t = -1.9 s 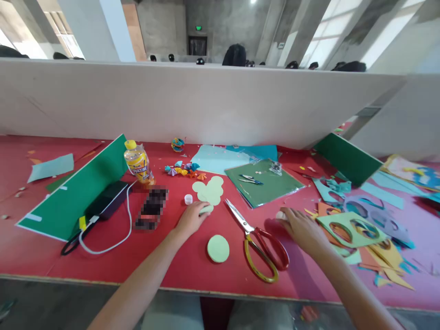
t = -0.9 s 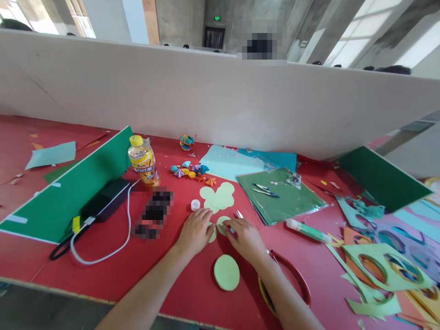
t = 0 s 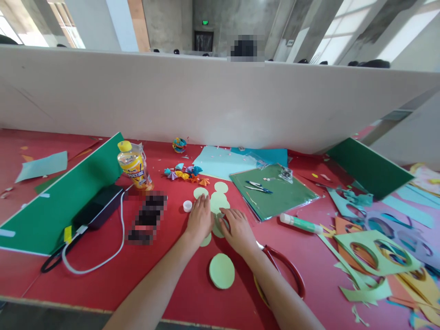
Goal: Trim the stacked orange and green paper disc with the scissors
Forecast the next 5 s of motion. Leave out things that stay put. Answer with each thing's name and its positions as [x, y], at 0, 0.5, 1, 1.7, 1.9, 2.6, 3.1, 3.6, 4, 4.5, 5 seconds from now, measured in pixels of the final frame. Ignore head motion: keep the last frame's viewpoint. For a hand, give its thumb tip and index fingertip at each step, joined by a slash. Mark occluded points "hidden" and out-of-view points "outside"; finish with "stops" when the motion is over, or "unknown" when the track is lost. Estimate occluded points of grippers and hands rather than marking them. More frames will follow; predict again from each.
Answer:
left hand: [209, 210]/[210, 195] [210, 216]/[210, 209] [216, 216]/[219, 206] [217, 217]/[219, 211] [220, 218]/[220, 207] outside/[240, 320] outside outside outside outside outside
right hand: [222, 218]/[219, 210] [227, 214]/[226, 205] [229, 212]/[228, 202] [227, 200]/[222, 194] [222, 195]/[217, 192] outside/[250, 328] outside outside outside outside outside

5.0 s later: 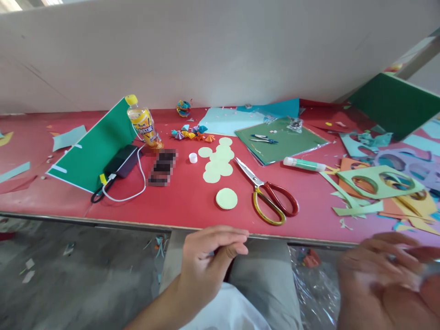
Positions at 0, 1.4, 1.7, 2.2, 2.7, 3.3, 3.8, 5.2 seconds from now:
left hand: [244, 245]/[253, 243] [268, 303]/[239, 282] [262, 302]/[239, 291] [252, 282]/[239, 284] [249, 284]/[236, 286] [248, 275]/[233, 283] [247, 274]/[233, 282] [254, 278]/[234, 279]
right hand: outside/[408, 258] [262, 280]/[253, 289] [256, 282]/[253, 293] [254, 272]/[258, 290] [256, 277]/[257, 294] [260, 280]/[258, 292] [257, 273]/[256, 287] [267, 272]/[262, 285]

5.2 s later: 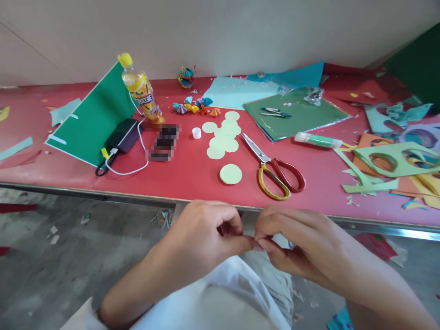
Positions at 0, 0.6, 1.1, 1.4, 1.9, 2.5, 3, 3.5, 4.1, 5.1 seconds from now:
left hand: [255, 241]/[235, 241] [255, 241]/[235, 241] [266, 248]/[246, 251] [269, 248]/[258, 255] [250, 212]/[270, 198] [270, 255]/[282, 210] [240, 208]/[242, 233] [238, 209]/[238, 236] [271, 258]/[262, 245] [265, 257]/[276, 226]
right hand: [269, 236]/[264, 246] [272, 240]/[266, 253] [326, 225]/[327, 240] unknown

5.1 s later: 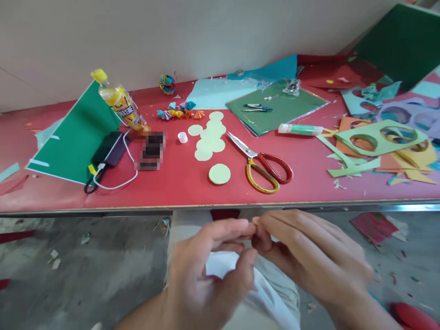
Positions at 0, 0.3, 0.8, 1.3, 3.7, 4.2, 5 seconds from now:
stacked orange and green paper disc: [219, 173] [219, 173] [219, 173] [219, 173] [219, 173] [220, 175] [210, 190]
left hand: [247, 258]/[248, 227] [267, 268]/[268, 249] [261, 259]/[254, 246] [276, 270]/[276, 269] [224, 207]/[227, 200] [225, 179]/[223, 160] [215, 202]/[203, 170]
right hand: [258, 231]/[253, 238] [279, 237]/[272, 240] [283, 239]/[274, 245] [266, 247]/[271, 254] unknown

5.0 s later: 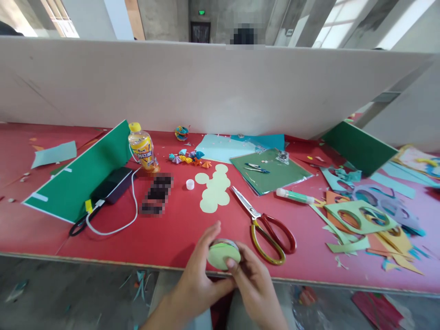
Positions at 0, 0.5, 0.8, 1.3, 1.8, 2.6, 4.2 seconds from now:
stacked orange and green paper disc: [223, 255] [225, 241] [230, 249] [230, 249] [225, 246] [229, 248] [231, 252]
left hand: [231, 274]/[222, 233] [216, 255]/[230, 242] [246, 238]/[240, 215] [254, 216]/[243, 194] [240, 272]/[241, 245] [227, 249]/[232, 246] [237, 263]/[236, 240]
right hand: [226, 255]/[222, 240] [254, 256]/[252, 239] [285, 267]/[280, 252] [306, 289]/[299, 271] [292, 287]/[282, 276] [235, 251]/[231, 239] [291, 214]/[289, 205]

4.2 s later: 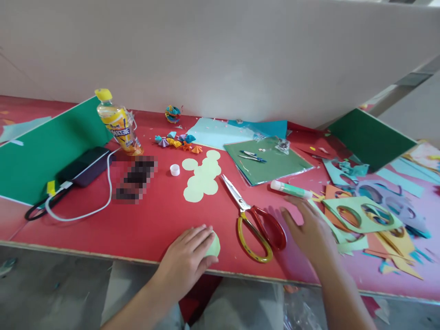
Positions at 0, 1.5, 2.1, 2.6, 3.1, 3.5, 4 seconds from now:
stacked orange and green paper disc: [212, 246] [189, 264] [185, 264] [185, 265] [187, 266] [193, 270] [191, 261]
red and yellow handled scissors: [245, 209] [219, 300] [217, 306] [219, 308] [221, 310] [227, 304] [222, 299]
left hand: [214, 259]/[216, 234] [192, 270]/[186, 260] [189, 267]/[174, 268] [189, 269]/[173, 269] [194, 276]/[179, 269] [202, 283]/[190, 270] [196, 265]/[195, 261]
right hand: [282, 208]/[281, 199] outside outside/[203, 317] outside/[204, 321] outside outside outside/[209, 322]

